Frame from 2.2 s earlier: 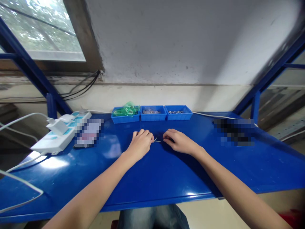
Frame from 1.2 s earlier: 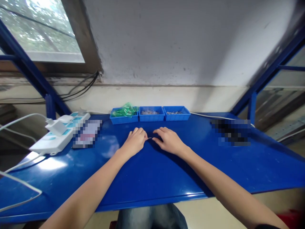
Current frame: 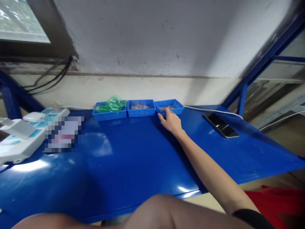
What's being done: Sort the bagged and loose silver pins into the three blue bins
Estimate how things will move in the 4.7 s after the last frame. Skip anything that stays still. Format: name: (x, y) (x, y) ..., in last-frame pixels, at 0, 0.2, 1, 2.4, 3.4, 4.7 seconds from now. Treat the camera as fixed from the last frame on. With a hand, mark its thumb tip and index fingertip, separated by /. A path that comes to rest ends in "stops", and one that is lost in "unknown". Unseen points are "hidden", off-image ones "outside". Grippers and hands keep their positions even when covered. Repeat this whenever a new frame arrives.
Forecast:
blue plastic bin: (142, 108) (142, 108) (143, 124) (143, 126) (131, 110) (145, 108)
blue plastic bin: (170, 107) (170, 108) (170, 113) (171, 121) (169, 127) (173, 106)
heap of loose silver pins: (167, 108) (170, 109) (170, 113) (168, 129) (174, 146) (174, 146)
bunch of clear pin bags: (140, 106) (140, 106) (144, 123) (149, 138) (142, 141) (142, 141)
right hand: (160, 114)/(163, 111) (163, 109)/(167, 113) (179, 110)/(179, 107) (175, 126)/(176, 116) (186, 132)/(176, 123) (175, 109)/(182, 101)

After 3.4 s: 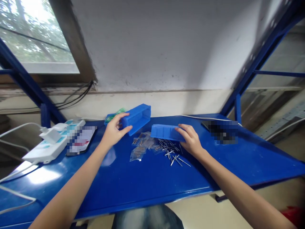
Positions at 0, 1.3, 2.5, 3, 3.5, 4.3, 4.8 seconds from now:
blue plastic bin: (111, 118) (111, 118) (117, 126) (118, 130) (115, 128) (119, 133) (122, 138)
blue plastic bin: (136, 119) (146, 118) stops
blue plastic bin: (168, 133) (172, 116) stops
green bag of pins: (123, 113) (123, 113) (121, 119) (119, 121) (155, 131) (154, 133) (154, 135)
left hand: (132, 127)/(130, 115) (122, 118)/(118, 112) (126, 129)/(122, 117) (122, 120)/(120, 119) (148, 134)/(148, 121) (119, 147)/(98, 130) (124, 152)/(108, 139)
right hand: (183, 138)/(174, 130) (174, 118)/(181, 111) (173, 120)/(179, 111) (173, 120)/(178, 112) (159, 130)/(155, 129) (144, 132)/(148, 119) (117, 145)/(119, 132)

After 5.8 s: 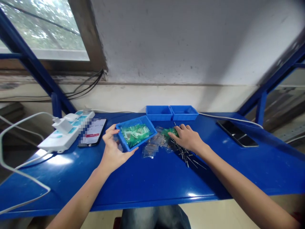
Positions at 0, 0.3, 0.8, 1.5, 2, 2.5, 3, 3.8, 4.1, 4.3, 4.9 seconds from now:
blue plastic bin: (136, 133) (136, 133) (131, 135) (131, 133) (133, 133) (134, 134) (132, 134) (134, 137) (131, 137) (123, 130) (127, 118)
handful of green pin bags: hidden hidden (133, 135) (158, 111) (170, 134) (169, 146) (175, 138) (175, 138) (175, 138) (175, 138) hidden
handful of green pin bags: hidden hidden hidden (133, 133) (134, 134) (135, 134) (131, 137) (136, 138) (148, 123) (179, 116) (180, 134)
left hand: (136, 148)/(119, 133) (136, 149)/(120, 133) (135, 149)/(117, 132) (134, 146)/(114, 129) (135, 147)/(117, 130) (135, 148)/(118, 131) (134, 150)/(117, 137) (135, 154)/(120, 142) (134, 151)/(115, 137) (126, 143)/(106, 130) (119, 125)/(120, 120)
right hand: (170, 131)/(175, 129) (163, 130)/(168, 121) (138, 142)/(126, 128) (161, 116)/(156, 112) (170, 143)/(170, 128) (160, 141)/(157, 134) (126, 145)/(122, 132) (128, 138)/(140, 145) (148, 113)/(154, 127) (182, 106)/(187, 121) (180, 128)/(181, 126)

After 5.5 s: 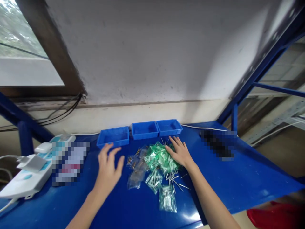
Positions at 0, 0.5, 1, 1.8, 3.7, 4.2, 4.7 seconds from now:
blue plastic bin: (113, 137) (113, 137) (113, 137) (115, 134) (112, 149) stops
blue plastic bin: (169, 128) (169, 128) (169, 128) (169, 127) (173, 139) stops
handful of green pin bags: (161, 158) (153, 166) (151, 169) (155, 176) stops
green bag of pins: (168, 198) (160, 198) (139, 203) (129, 209) (129, 209) (129, 209) (127, 212)
left hand: (122, 160)/(121, 151) (167, 228)/(171, 204) (149, 220)/(153, 208) (135, 139)/(131, 130) unknown
right hand: (166, 146)/(170, 137) (158, 157)/(159, 147) (152, 152)/(151, 144) (152, 134)/(154, 125) (156, 147)/(157, 135) (151, 150)/(151, 141) outside/(124, 207)

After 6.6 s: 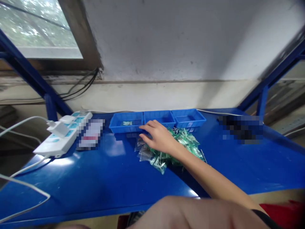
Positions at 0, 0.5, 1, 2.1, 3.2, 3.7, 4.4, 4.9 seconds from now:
clear bag of pins: hidden hidden (147, 139) (142, 134) (157, 121) stops
clear bag of pins: hidden hidden hidden hidden (138, 144) (146, 132) (157, 121) (157, 121)
right hand: (140, 134)/(138, 127) (145, 138)/(144, 132) (144, 142)/(144, 138) (149, 136)/(142, 135) (158, 128)/(159, 121) (148, 132)/(150, 136) (154, 125)/(155, 136) (153, 139)/(149, 141)

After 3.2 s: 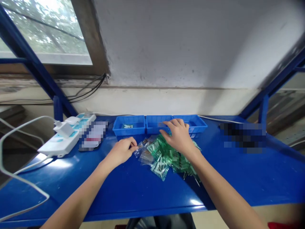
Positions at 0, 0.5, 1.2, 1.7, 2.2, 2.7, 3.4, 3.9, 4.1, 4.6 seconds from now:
clear bag of pins: (140, 148) (148, 135) (159, 124) stops
green bag of pins: hidden hidden (149, 139) (149, 138) (130, 126) (133, 126) stops
clear bag of pins: hidden hidden hidden hidden hidden (147, 148) (145, 141) (152, 142) (152, 138) (185, 110)
left hand: (137, 146)/(136, 147) (142, 143)/(150, 143) (141, 140)/(143, 141) (143, 136)/(148, 139) (133, 127)/(132, 120) (143, 143)/(139, 151) (141, 137)/(142, 137) (146, 146)/(151, 150) (145, 146)/(150, 154) (152, 151)/(149, 144)
right hand: (161, 131)/(162, 125) (151, 134)/(153, 138) (157, 128)/(158, 139) (156, 141)/(152, 143) (154, 141)/(153, 136) (148, 160)/(148, 154) (148, 141)/(148, 143) (153, 136)/(151, 138) (149, 137)/(148, 133) (187, 111)/(183, 107)

